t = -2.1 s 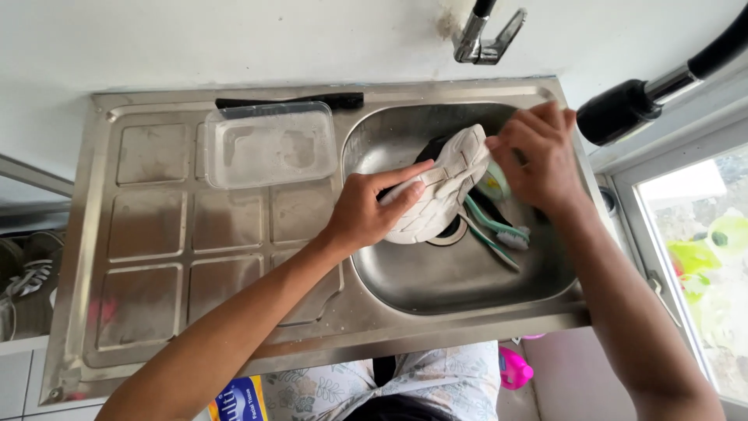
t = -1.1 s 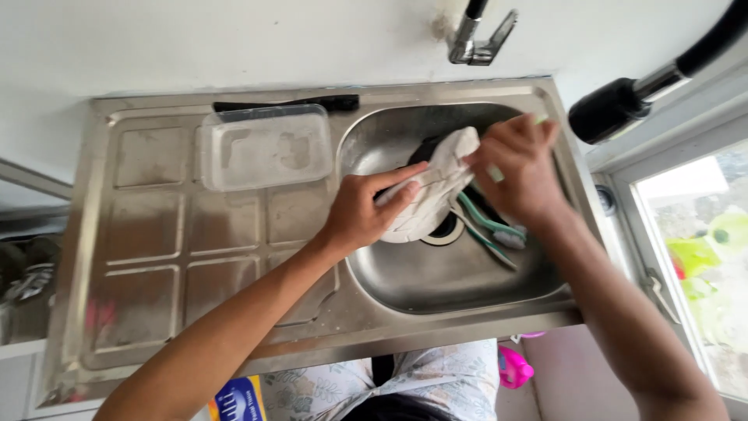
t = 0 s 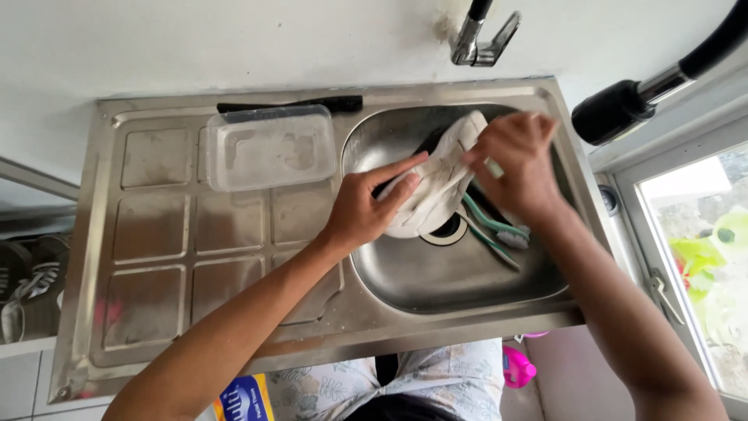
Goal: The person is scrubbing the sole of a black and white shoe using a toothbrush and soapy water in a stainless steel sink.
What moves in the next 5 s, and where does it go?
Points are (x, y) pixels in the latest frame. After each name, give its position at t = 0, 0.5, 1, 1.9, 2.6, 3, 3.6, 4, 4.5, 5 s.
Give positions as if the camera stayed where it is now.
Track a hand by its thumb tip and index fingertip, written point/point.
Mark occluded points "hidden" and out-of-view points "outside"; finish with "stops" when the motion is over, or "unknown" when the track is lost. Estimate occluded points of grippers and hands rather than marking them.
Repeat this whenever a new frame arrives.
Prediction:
black and white shoe: (436, 181) (434, 172) (444, 164) (456, 213) (503, 217) (506, 221) (483, 193) (476, 184) stops
green and white toothbrush: (487, 159) (491, 153) (482, 175) (503, 163) (566, 63) (549, 58) (538, 162) (526, 209) (515, 202) (510, 202)
chrome faucet lever: (504, 36) (504, 36) (504, 36) (504, 36) (504, 36) (506, 54) (503, 60) stops
left hand: (412, 184)/(422, 159) (409, 181)/(416, 155) (415, 184)/(418, 143) (451, 195)/(449, 172) (503, 174)/(507, 168) (509, 187)/(513, 176) (477, 151)/(480, 142) (473, 144)/(475, 139) (471, 143)/(475, 139) (468, 140)/(474, 137)
right hand: (464, 157)/(480, 164) (472, 153)/(486, 163) (468, 163)/(484, 172) (502, 132)/(480, 171) (561, 62)/(525, 59) (561, 35)/(516, 37) (521, 149)/(518, 153) (512, 188)/(506, 206) (524, 176)/(518, 191) (520, 185)/(505, 188)

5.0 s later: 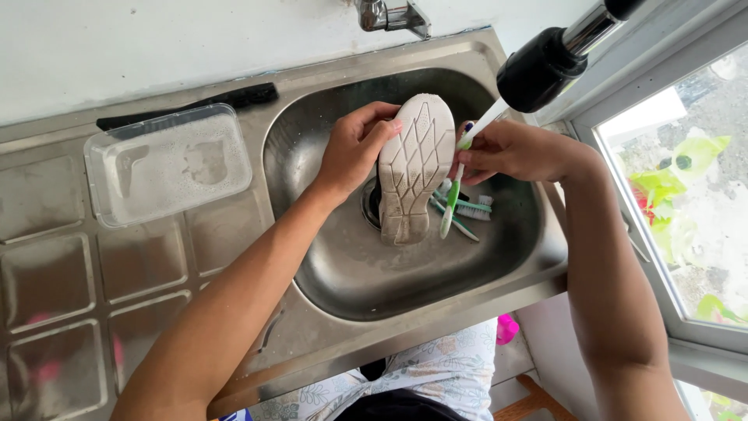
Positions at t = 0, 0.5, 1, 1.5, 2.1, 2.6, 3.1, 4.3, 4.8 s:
black and white shoe: (413, 167) (414, 169) (416, 170) (437, 174) (416, 172) (387, 196) (367, 234) (341, 231) (345, 233)
green and white toothbrush: (457, 179) (451, 174) (452, 175) (481, 95) (465, 94) (421, 63) (427, 144) (263, 119) (396, 165)
chrome faucet lever: (416, 20) (416, 20) (416, 20) (416, 20) (416, 20) (398, 18) (399, 5) stops
left hand: (396, 120)/(405, 114) (399, 122)/(407, 115) (400, 124)/(409, 116) (459, 130)/(438, 120) (407, 125)/(413, 124) (361, 154)/(383, 119) (347, 196)/(361, 163) (323, 203)/(309, 165) (320, 198)/(318, 152)
right hand: (464, 159)/(450, 164) (461, 158)/(449, 165) (467, 128)/(452, 122) (478, 77)/(470, 85) (471, 63)/(452, 75) (433, 1)/outside (428, 155)/(416, 140) (269, 117)/(262, 118) (386, 172)/(397, 161)

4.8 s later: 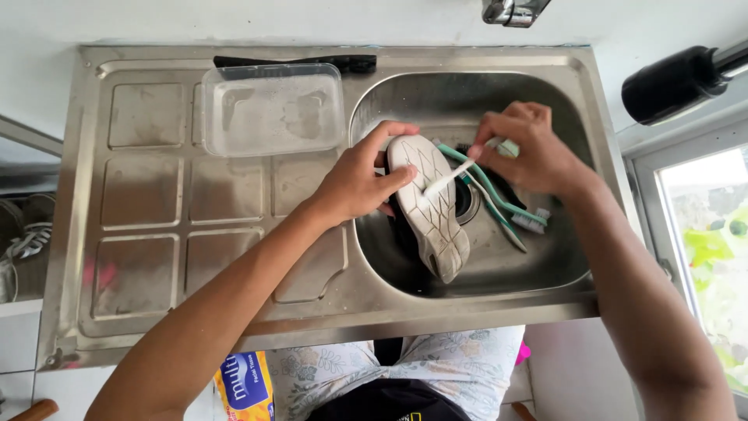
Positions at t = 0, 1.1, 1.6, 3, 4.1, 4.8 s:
black and white shoe: (427, 207) (431, 211) (433, 211) (442, 212) stops
green and white toothbrush: (479, 157) (467, 174) (480, 171) (485, 170) (472, 182) (488, 173)
left hand: (414, 168)/(418, 125) (417, 174)/(415, 136) (418, 174)/(418, 135) (426, 175)/(423, 135) (431, 176)/(424, 138) (432, 176)/(425, 140)
right hand: (469, 161)/(480, 153) (453, 174)/(468, 174) (467, 167)/(478, 166) (467, 168)/(479, 164) (461, 174)/(474, 176) (473, 172)/(481, 171)

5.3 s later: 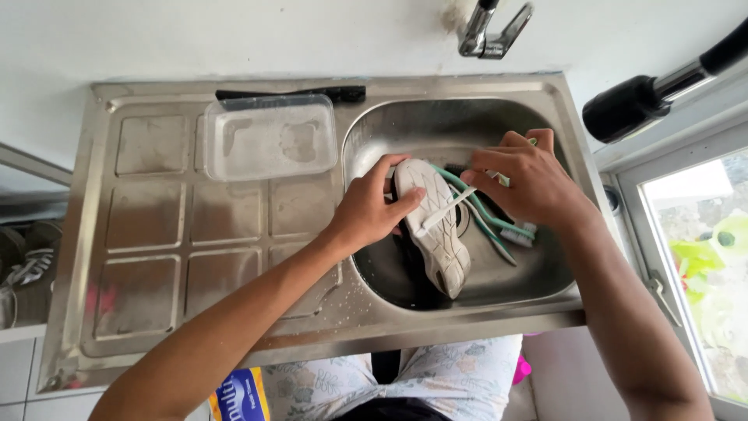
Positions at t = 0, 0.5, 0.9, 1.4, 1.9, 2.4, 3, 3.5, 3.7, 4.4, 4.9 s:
black and white shoe: (430, 226) (434, 230) (458, 226) (513, 221) (517, 213) (506, 207) (454, 217) (445, 214) (442, 213) (433, 227) (408, 227)
green and white toothbrush: (477, 185) (477, 185) (540, 83) (553, 59) (568, 103) (555, 157) (541, 189) (540, 181) (542, 172) (523, 105) (469, 138)
chrome faucet lever: (514, 29) (514, 29) (514, 29) (515, 50) (509, 45) stops
left hand: (419, 192)/(409, 158) (421, 189)/(408, 162) (462, 188)/(458, 171) (534, 176)/(529, 168) (539, 153)/(534, 152) (511, 152)/(510, 145) (452, 171)/(458, 159) (443, 163)/(449, 153) (440, 160)/(447, 151) (429, 172)/(437, 163) (396, 190)/(412, 162)
right hand: (458, 185)/(471, 186) (467, 173)/(479, 177) (544, 76)/(534, 99) (562, 41)/(542, 57) (565, 117)/(551, 120) (553, 155)/(538, 165) (522, 175)/(509, 181) (531, 147)/(513, 179) (526, 133)/(510, 152) (545, 63)/(517, 71) (482, 148)/(449, 112)

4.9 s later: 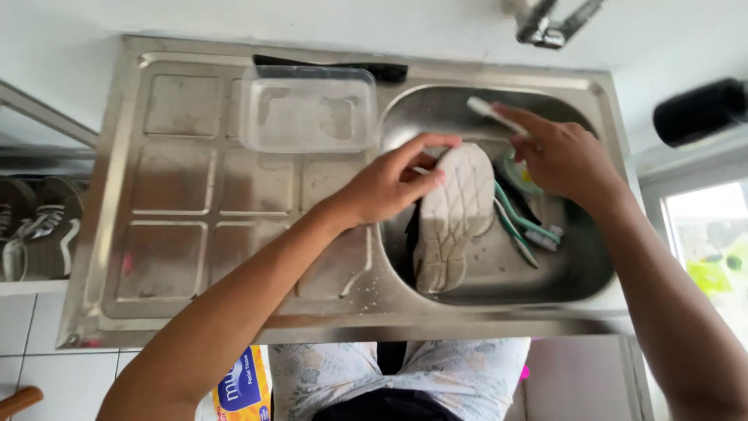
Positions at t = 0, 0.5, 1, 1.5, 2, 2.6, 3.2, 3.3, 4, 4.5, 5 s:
black and white shoe: (452, 215) (451, 213) (470, 220) (476, 217) (481, 218) (478, 219) (481, 219) (480, 220) (481, 219) (479, 220) (463, 220)
green and white toothbrush: (519, 130) (391, 91) (526, 163) (542, 148) (545, 150) (545, 144) (535, 157) (534, 159) (540, 155) (545, 150) (557, 161)
left hand: (445, 176)/(464, 148) (442, 176)/(462, 148) (471, 171)/(493, 144) (481, 174)/(499, 145) (485, 173)/(504, 146) (485, 172)/(505, 146) (485, 167)/(505, 139) (485, 167)/(505, 139) (485, 172)/(503, 145) (481, 170)/(501, 148) (482, 162)/(496, 154)
right hand: (532, 142)/(501, 101) (392, 94)/(381, 79) (529, 146)/(534, 154) (534, 139)/(544, 152) (533, 137)/(541, 147) (534, 136)/(545, 146) (520, 151)/(532, 156) (527, 146)/(537, 152) (517, 147)/(526, 152) (529, 140)/(534, 150) (555, 136)/(573, 148)

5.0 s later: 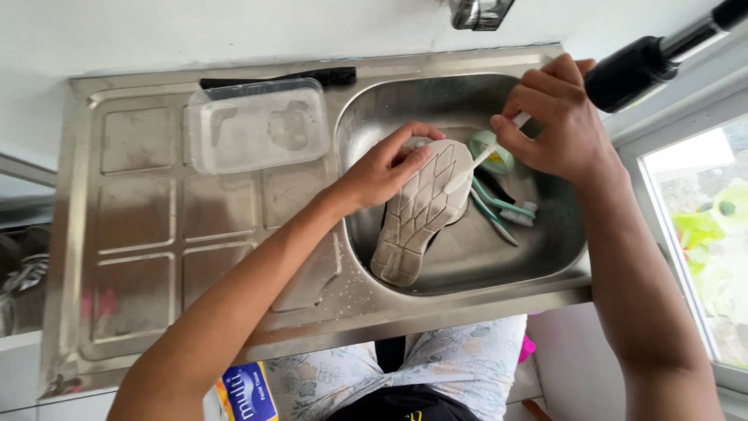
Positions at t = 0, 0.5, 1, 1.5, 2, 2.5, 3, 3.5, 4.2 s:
green and white toothbrush: (503, 138) (518, 145) (515, 152) (520, 144) (510, 154) (493, 169) (509, 154) (503, 157) (512, 149)
left hand: (428, 150)/(442, 140) (466, 177)/(488, 164) (472, 169)/(485, 149) (470, 167)/(484, 146) (464, 174)/(480, 154) (467, 174)/(481, 153) (464, 171)/(478, 151) (457, 162)/(471, 143) (459, 166)/(472, 145)
right hand: (496, 114)/(516, 123) (506, 125)/(526, 135) (493, 139)/(523, 149) (492, 138)/(525, 143) (489, 135)/(518, 144) (478, 167)/(504, 154) (480, 142)/(512, 149) (475, 150)/(503, 150) (502, 119)/(528, 138)

